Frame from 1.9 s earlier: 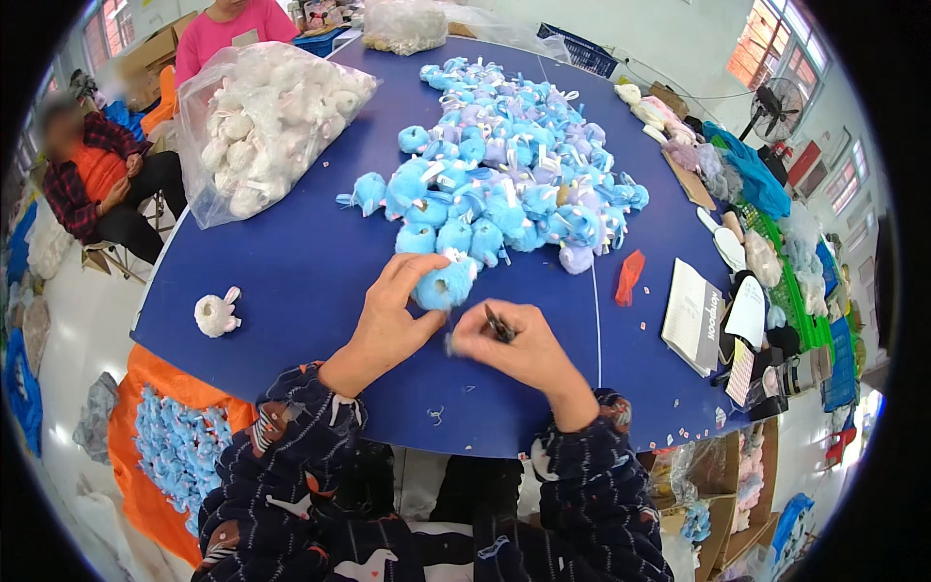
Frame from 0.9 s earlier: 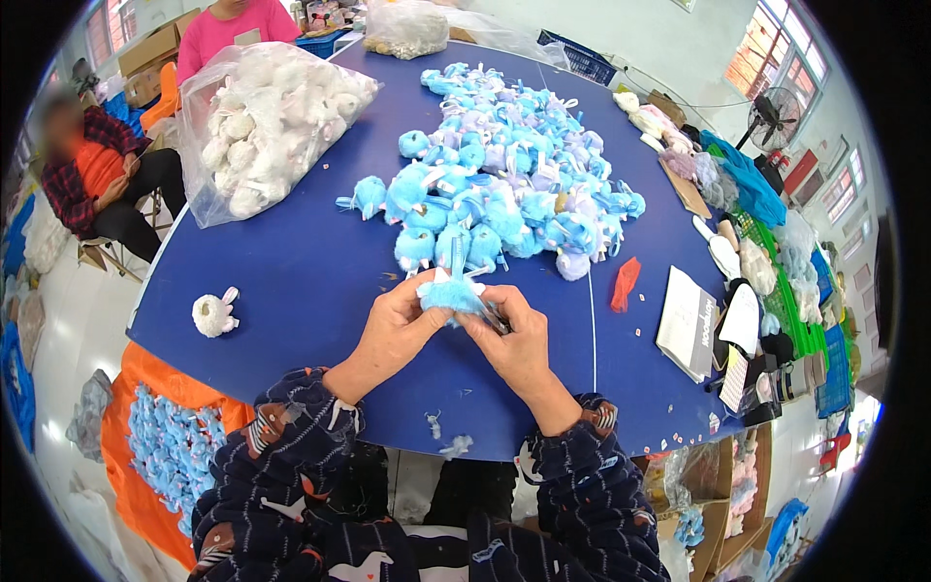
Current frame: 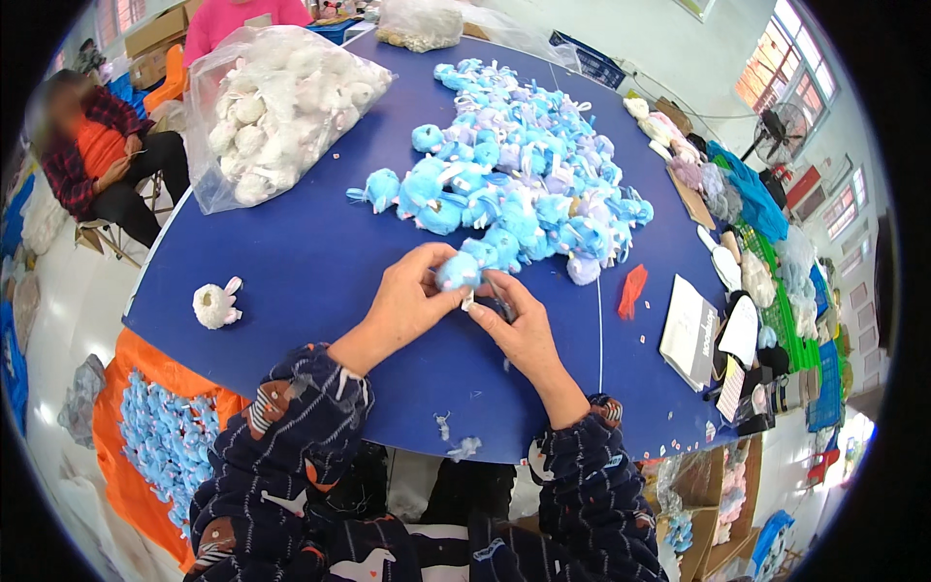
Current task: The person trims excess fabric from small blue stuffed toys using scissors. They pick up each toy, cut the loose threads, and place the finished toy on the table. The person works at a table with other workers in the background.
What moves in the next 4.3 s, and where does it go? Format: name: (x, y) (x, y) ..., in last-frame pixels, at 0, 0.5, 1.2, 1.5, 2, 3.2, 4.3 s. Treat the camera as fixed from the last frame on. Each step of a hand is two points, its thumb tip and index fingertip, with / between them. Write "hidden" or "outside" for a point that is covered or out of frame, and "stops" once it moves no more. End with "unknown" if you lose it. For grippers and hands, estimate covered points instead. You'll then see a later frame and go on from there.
small dark thread scissors: (498, 303) (533, 299) (516, 306) (505, 310) (499, 309) (494, 284) (492, 316)
small blue plush toy: (460, 274) (467, 300) (470, 288) (464, 293) (452, 304) hidden hidden
small blue plush toy: (479, 255) (479, 255) (479, 255) (479, 255) (479, 255) (467, 272) (466, 295)
left hand: (460, 290)/(457, 256) (460, 309)/(467, 276) (460, 298)/(463, 269) (459, 304)/(464, 274) (461, 294)/(466, 283) (403, 247)/(414, 235) (463, 299)/(460, 283)
right hand: (474, 308)/(486, 276) (490, 302)/(487, 297) (478, 309)/(487, 285) (471, 315)/(479, 288) (472, 305)/(471, 292) (479, 292)/(490, 284) (465, 319)/(471, 296)

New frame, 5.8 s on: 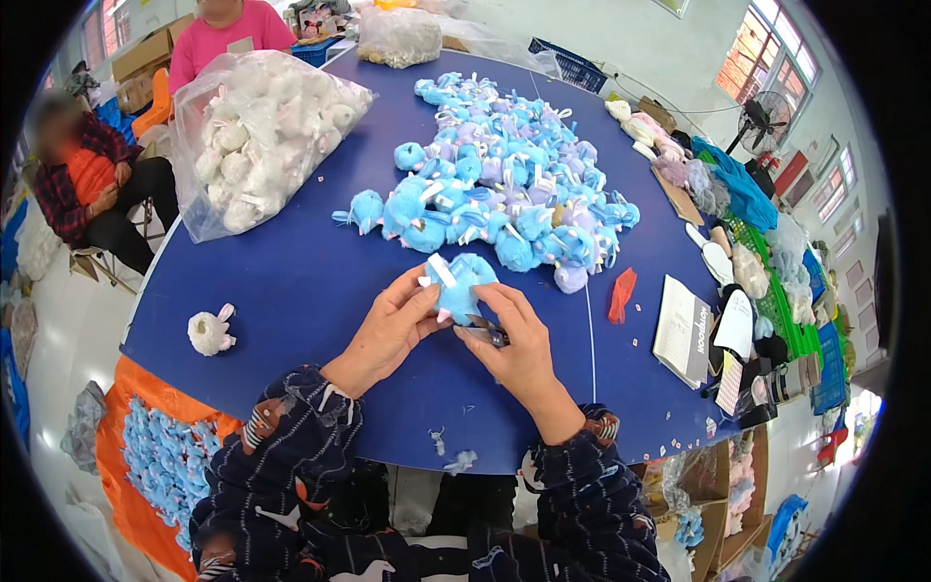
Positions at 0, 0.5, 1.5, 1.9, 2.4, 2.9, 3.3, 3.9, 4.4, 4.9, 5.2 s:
small dark thread scissors: (487, 332) (522, 309) (480, 334) (481, 329) (484, 330) (475, 335) (475, 338) (460, 342) (455, 349) (472, 343) (475, 341)
small blue plush toy: (454, 297) (458, 296) (442, 320) (449, 325) (454, 306) (453, 308) (455, 312) (453, 313) (448, 324) (454, 336) (449, 325)
left hand: (434, 286)/(447, 266) (439, 302)/(451, 274) (433, 305)/(454, 304) (438, 312)/(456, 307) (434, 291)/(468, 291) (443, 298)/(461, 301) (438, 306)/(462, 322) (444, 307)/(457, 307) (439, 328)/(451, 327) (440, 312)/(462, 324) (439, 307)/(461, 307)
right hand: (468, 325)/(480, 292) (483, 316)/(484, 308) (459, 338)/(462, 309) (461, 333)/(468, 319) (461, 333)/(473, 286) (457, 342)/(473, 284) (464, 344)/(468, 295) (456, 351)/(464, 295) (452, 359)/(456, 303) (463, 354)/(458, 302) (464, 350)/(463, 295)

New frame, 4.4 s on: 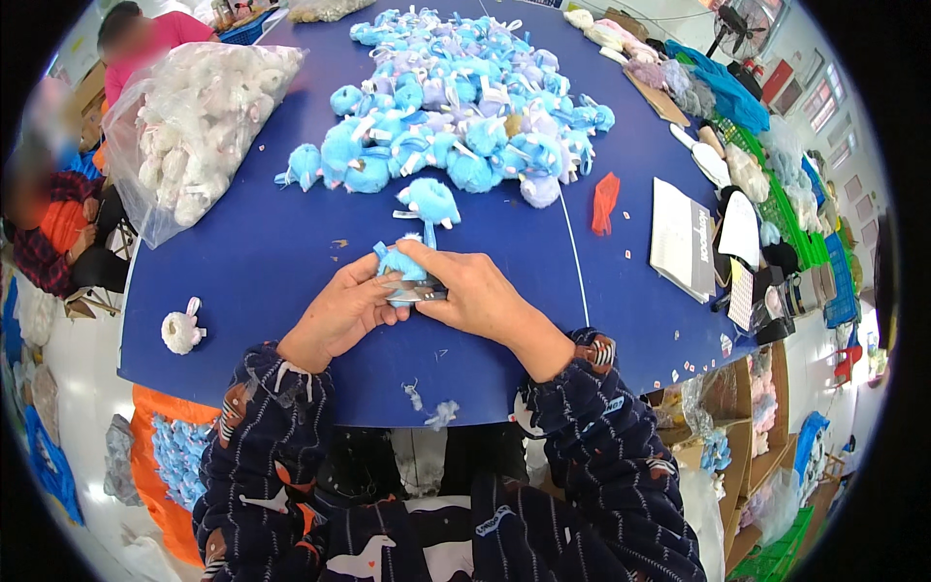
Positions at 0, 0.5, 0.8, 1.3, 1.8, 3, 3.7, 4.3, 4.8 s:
small dark thread scissors: (416, 292) (434, 282) (435, 280) (458, 261) (464, 242) (457, 247) (460, 234) (466, 250) (472, 242)
small blue plush toy: (403, 266) (413, 279) (403, 267) (400, 257) (401, 253) (405, 250) (421, 258) (436, 248) (431, 246)
left hand: (394, 273)/(410, 269) (391, 255)/(421, 263) (386, 250)/(415, 244) (396, 265)/(401, 244) (390, 251)/(399, 230) (373, 234)/(406, 228) (407, 267)/(409, 222) (408, 254)/(414, 234) (407, 246)/(412, 256)
right hand: (416, 304)/(406, 242) (427, 296)/(410, 239) (425, 292)/(413, 232) (430, 274)/(427, 239) (431, 249)/(435, 249) (429, 248)/(431, 236) (436, 247)/(432, 236) (438, 264)/(440, 232) (441, 254)/(442, 243)

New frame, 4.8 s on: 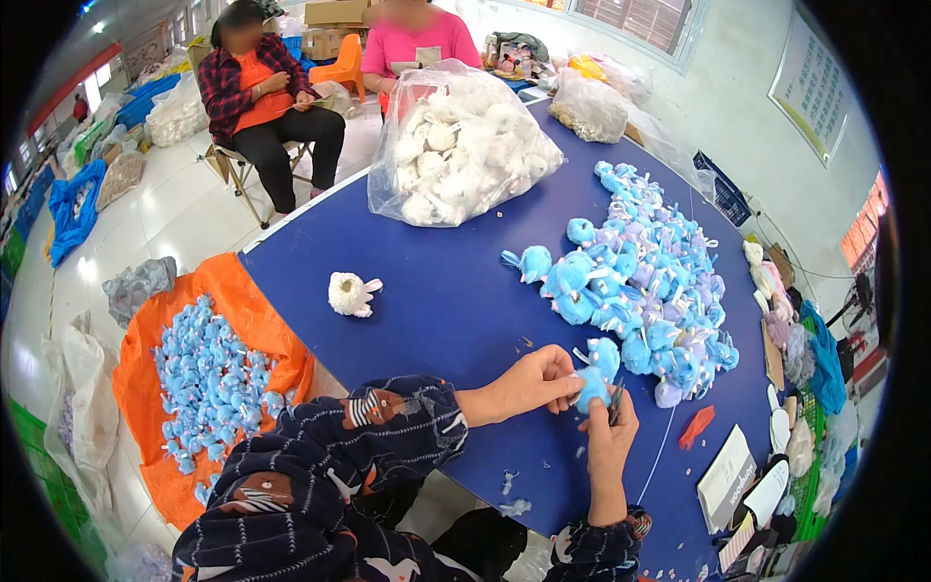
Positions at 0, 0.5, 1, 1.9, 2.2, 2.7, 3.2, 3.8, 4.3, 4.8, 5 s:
small dark thread scissors: (615, 403) (609, 412) (587, 416) (586, 414) (589, 418) (608, 404) (616, 419) (590, 405) (593, 406) (613, 385) (649, 418)
small blue plush toy: (591, 388) (588, 391) (578, 386) (572, 392) (568, 396) (571, 395) (580, 388) (562, 379) (563, 380) (563, 366) (559, 353)
left hand: (579, 379)/(573, 386) (581, 381)/(563, 408) (563, 378)/(567, 392) (565, 389)/(542, 402) (570, 389)/(582, 379) (566, 393)/(586, 380) (586, 387)/(589, 367) (563, 380)/(568, 361) (568, 373)/(571, 359) (567, 366)/(569, 352) (560, 361)/(568, 345)
right hand: (593, 398)/(594, 390) (587, 405)/(592, 394) (572, 411)/(594, 373) (569, 421)/(589, 374) (573, 423)/(592, 379) (588, 408)/(599, 381) (595, 406)/(603, 405) (578, 397)/(587, 398) (578, 395)/(584, 399) (599, 388)/(589, 392) (656, 404)/(632, 419)

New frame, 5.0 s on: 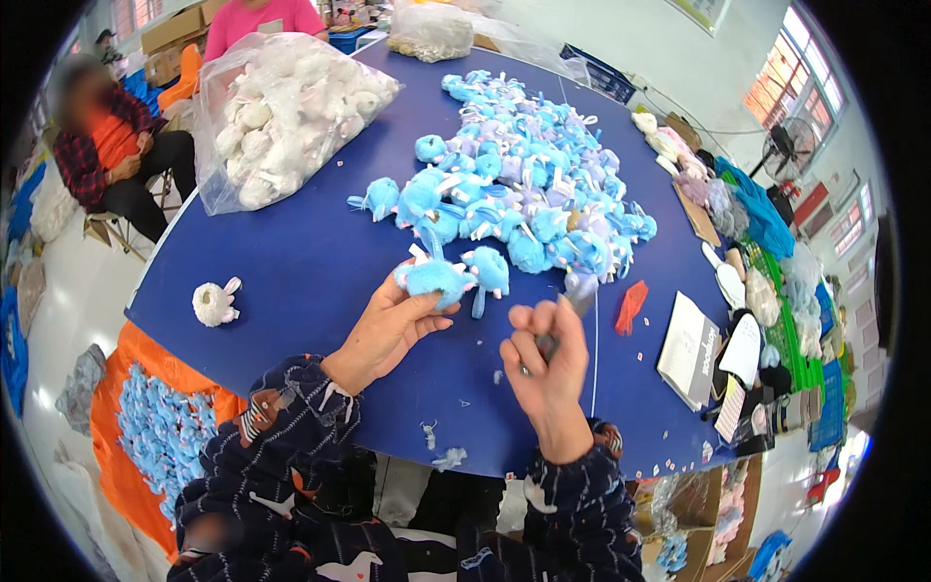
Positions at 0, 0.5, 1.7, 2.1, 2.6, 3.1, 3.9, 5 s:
small dark thread scissors: (560, 323) (672, 465) (592, 319) (473, 278) (476, 275) (524, 292) (527, 294) (548, 313)
small blue plush toy: (433, 282) (439, 296) (433, 304) (416, 290) (419, 290) (448, 300) (468, 300) (481, 342)
small blue plush toy: (487, 269) (487, 269) (487, 269) (481, 261) (482, 256) (507, 266) (492, 272) (498, 281)
left hand: (435, 291)/(442, 270) (432, 287)/(443, 288) (424, 287)/(435, 288) (406, 269)/(421, 272) (409, 264)/(426, 274) (450, 291)/(455, 279) (459, 292)/(466, 275) (492, 344)/(496, 325)
right hand: (564, 304)/(539, 330) (639, 519)/(609, 544) (557, 316)/(528, 320) (469, 289)/(498, 262) (479, 289)/(498, 269) (509, 290)/(526, 268) (510, 294)/(522, 273) (515, 299)/(514, 317)

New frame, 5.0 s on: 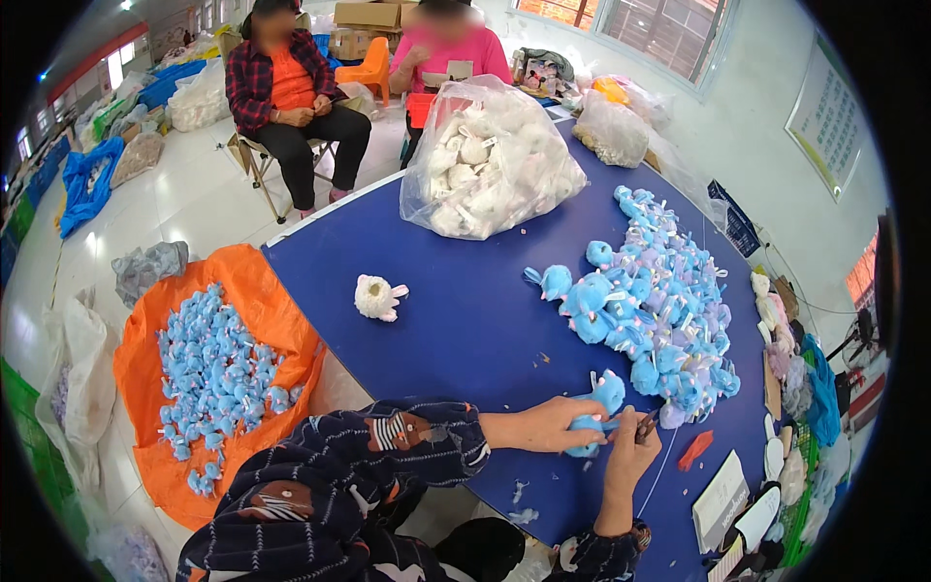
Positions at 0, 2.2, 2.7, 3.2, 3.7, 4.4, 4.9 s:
small dark thread scissors: (644, 428) (632, 403) stops
small blue plush toy: (585, 432) (587, 406) (593, 413) stops
left hand: (596, 437)/(601, 423) (587, 413)/(593, 388) (588, 416)/(594, 398) stops
right hand: (626, 408)/(617, 422) (609, 405)/(622, 388) stops

